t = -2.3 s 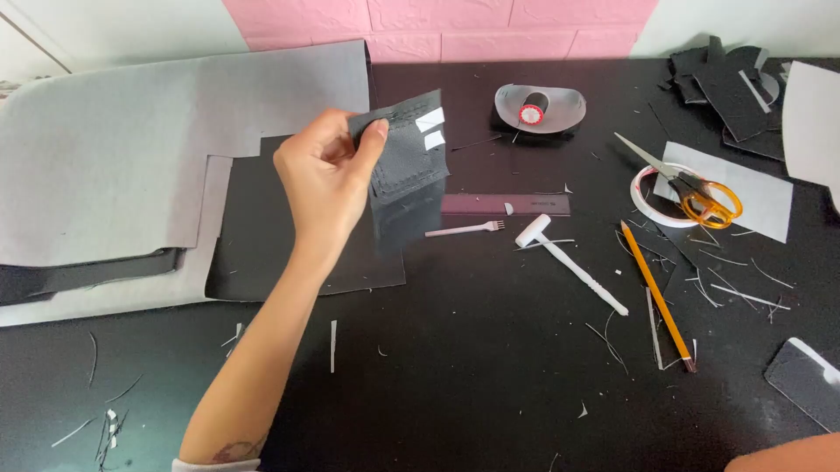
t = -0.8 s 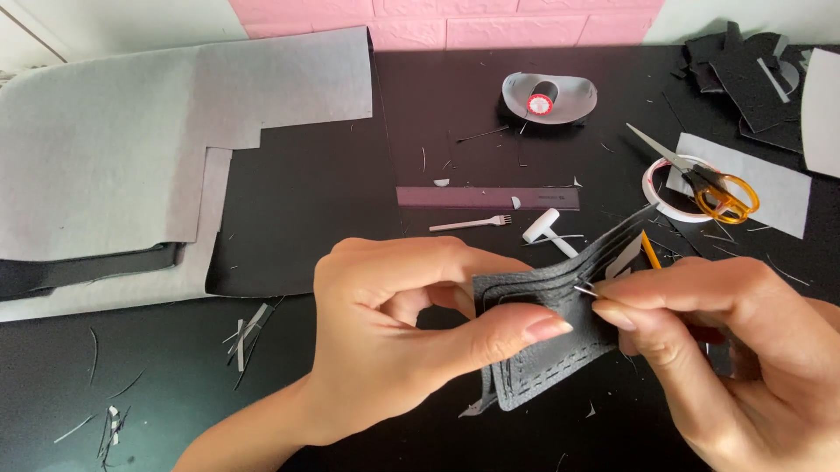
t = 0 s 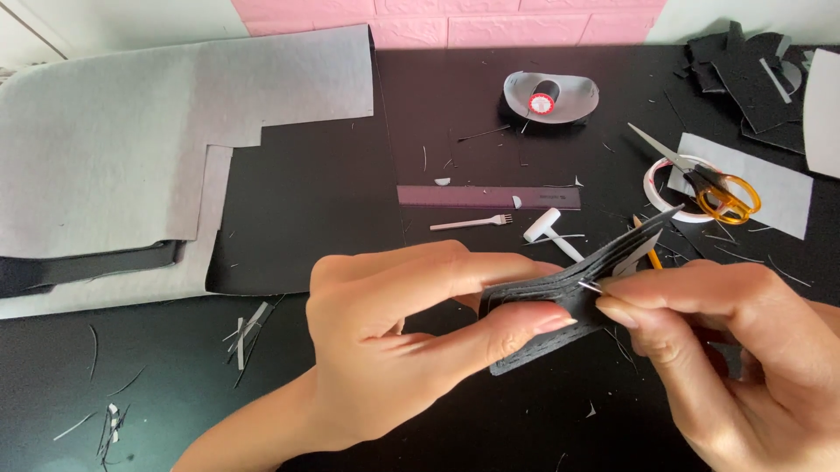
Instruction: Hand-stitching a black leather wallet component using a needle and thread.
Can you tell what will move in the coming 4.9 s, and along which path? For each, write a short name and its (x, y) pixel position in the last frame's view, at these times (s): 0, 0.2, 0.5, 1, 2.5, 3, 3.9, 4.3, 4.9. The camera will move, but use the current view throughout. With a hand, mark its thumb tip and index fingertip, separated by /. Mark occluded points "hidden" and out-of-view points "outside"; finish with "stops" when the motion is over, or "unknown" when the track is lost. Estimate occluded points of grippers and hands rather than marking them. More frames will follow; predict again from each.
black leather wallet piece: (567, 299) (568, 292) (569, 280) (580, 260) (571, 234) (580, 239) (551, 229) (566, 241) (534, 207)
sewing needle with thread: (591, 286) (589, 283) (587, 281) (586, 277) hidden hidden hidden hidden (526, 233)
left hand: (556, 307)/(550, 284) (562, 300)/(547, 278) (565, 295)/(544, 275) (559, 285)/(547, 274) (509, 262)/(523, 252) (554, 258)/(533, 265) (492, 235)/(507, 237) (522, 240)/(515, 251) (495, 205)/(502, 205)
right hand: (622, 300)/(617, 287) (622, 296)/(615, 282) (623, 288)/(608, 289) (612, 274)/(597, 291) (566, 273)/(566, 266) (571, 270)/(572, 273) (545, 267)/(544, 271) (560, 263)/(562, 273) (530, 253)/(521, 249)

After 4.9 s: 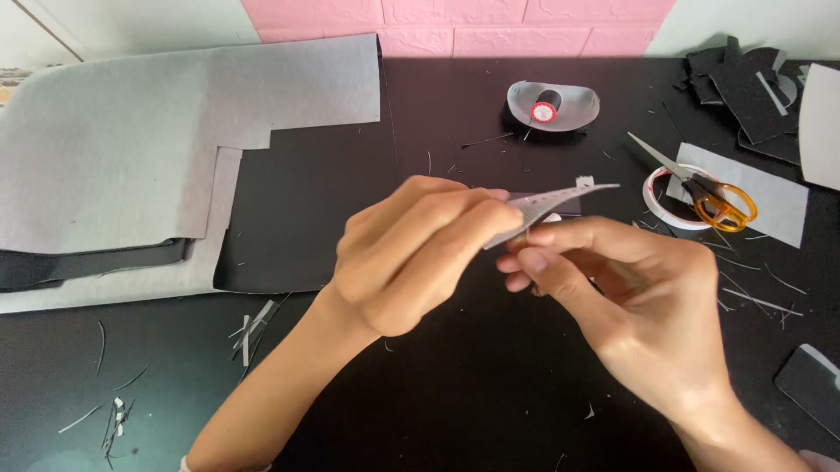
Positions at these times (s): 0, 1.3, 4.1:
black leather wallet piece: (535, 210) (565, 280) (552, 298)
sewing needle with thread: (528, 236) (560, 214) hidden
left hand: (499, 208)/(505, 208) (541, 242)/(532, 235) (521, 267)/(513, 238)
right hand: (531, 255)/(523, 252) (565, 188)/(553, 206) (796, 189)/(761, 192)

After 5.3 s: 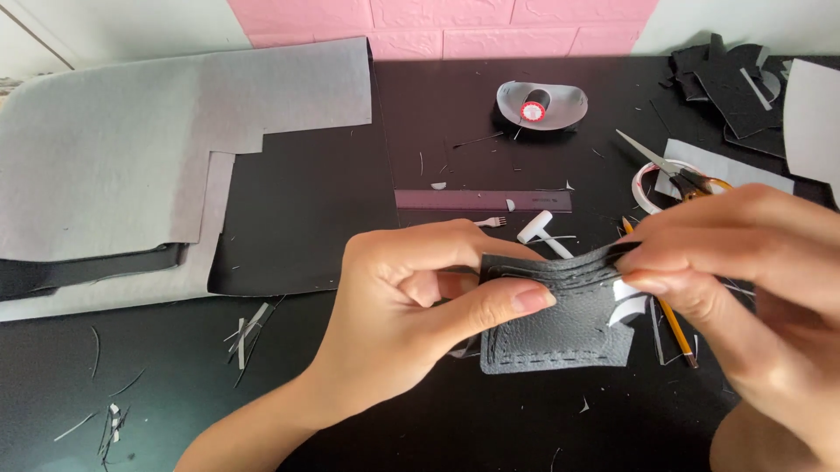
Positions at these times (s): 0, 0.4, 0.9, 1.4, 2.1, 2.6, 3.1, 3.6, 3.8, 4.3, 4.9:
black leather wallet piece: (558, 319) (561, 323) (561, 327) (572, 312) (573, 309) (578, 319) (570, 358) (568, 352) (568, 353) (564, 376) (572, 384)
sewing needle with thread: hidden (598, 283) (602, 294) (673, 283) (619, 349) (596, 319) (573, 290) hidden hidden hidden hidden
left hand: (544, 295)/(546, 276) (548, 309)/(556, 288) (553, 313)/(556, 290) (550, 315)/(540, 281) (537, 357)/(541, 376) (539, 345)/(547, 367) (540, 320)/(547, 287) (536, 312)/(544, 292) (532, 312)/(544, 292) (540, 328)/(542, 325) (542, 336)/(544, 327)
right hand: (646, 271)/(628, 263) (648, 279)/(618, 278) (650, 283)/(627, 283) (711, 271)/(687, 271) (680, 355)/(636, 336) (674, 352)/(623, 329) (591, 267)/(580, 280) (566, 261)/(555, 285) (566, 267)/(561, 290) (587, 283)/(572, 298) (568, 294)/(569, 320)

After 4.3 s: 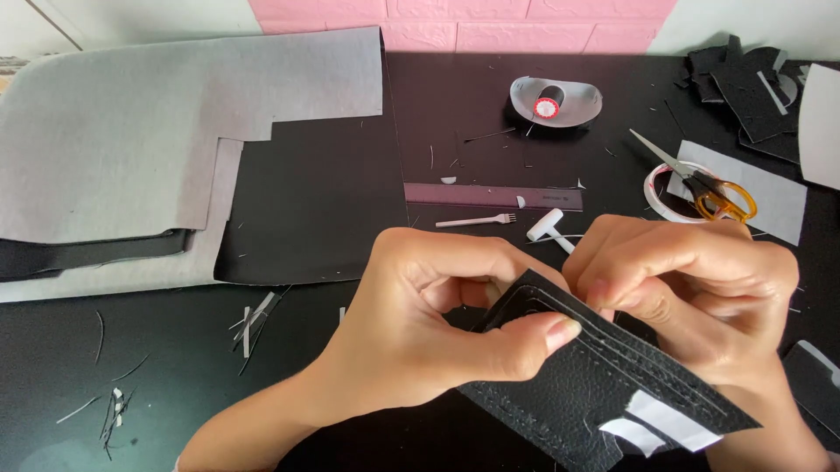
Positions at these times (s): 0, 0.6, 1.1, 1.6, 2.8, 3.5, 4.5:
black leather wallet piece: (591, 378) (600, 386) (595, 381) (581, 343) (534, 255) (482, 204) (534, 233)
left hand: (567, 329)/(568, 326) (570, 336)/(570, 327) (565, 333)/(561, 327) (559, 297)/(549, 298) (529, 209)/(475, 238) (465, 160)/(428, 188) (507, 201)/(489, 212)
right hand: (614, 284)/(596, 299) (596, 294)/(594, 321) (613, 296)/(593, 306) (578, 253)/(570, 276) (557, 201)/(548, 211) unknown

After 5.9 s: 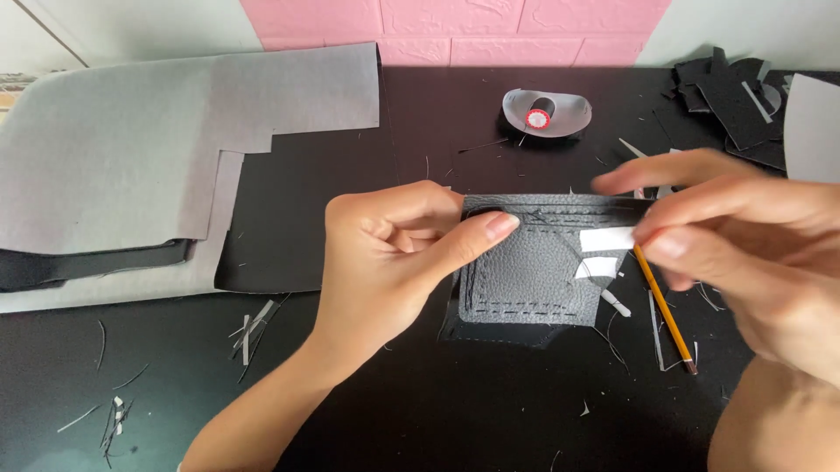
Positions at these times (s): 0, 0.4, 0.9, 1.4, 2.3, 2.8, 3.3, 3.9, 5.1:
black leather wallet piece: (541, 266) (553, 268) (564, 282) (564, 289) (577, 249) (584, 246) (568, 228) (576, 251) (545, 297)
sewing needle with thread: hidden (609, 224) (588, 263) (575, 266) (583, 269) (579, 283) (558, 258) (564, 240) hidden
left hand: (505, 225)/(442, 269) (520, 259)/(511, 255) (530, 272)/(519, 276) (536, 279)/(541, 259) (526, 261)/(539, 262) (537, 291)/(546, 269) (515, 260)/(525, 240) (534, 256)/(539, 253) (508, 251)/(481, 267)
right hand: (657, 234)/(641, 233) (628, 231)/(627, 231) (621, 284)/(616, 280) (618, 287)/(593, 263) (616, 271)/(601, 268) (598, 270)/(593, 297) (568, 276)/(560, 279) (601, 236)/(601, 221) unknown

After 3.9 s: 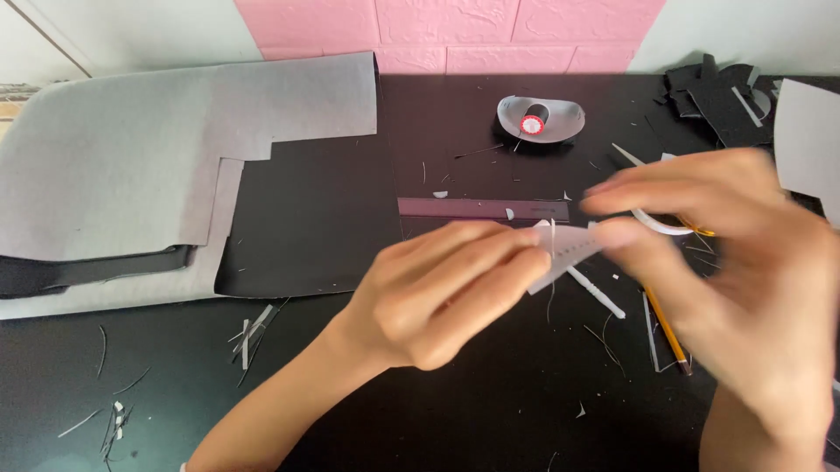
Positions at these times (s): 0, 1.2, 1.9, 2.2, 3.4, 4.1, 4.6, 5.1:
black leather wallet piece: (564, 249) (536, 295) (524, 296) (536, 290) (560, 302) (568, 338) (562, 335) (558, 340)
sewing needle with thread: (553, 239) hidden hidden hidden (578, 319) hidden hidden hidden
left hand: (524, 254)/(529, 252) (500, 251)/(475, 267) (483, 257)/(453, 278) (504, 264)/(516, 265) (527, 314)/(530, 320) (539, 295)/(554, 286) (528, 296)/(524, 290) (528, 293)/(536, 282)

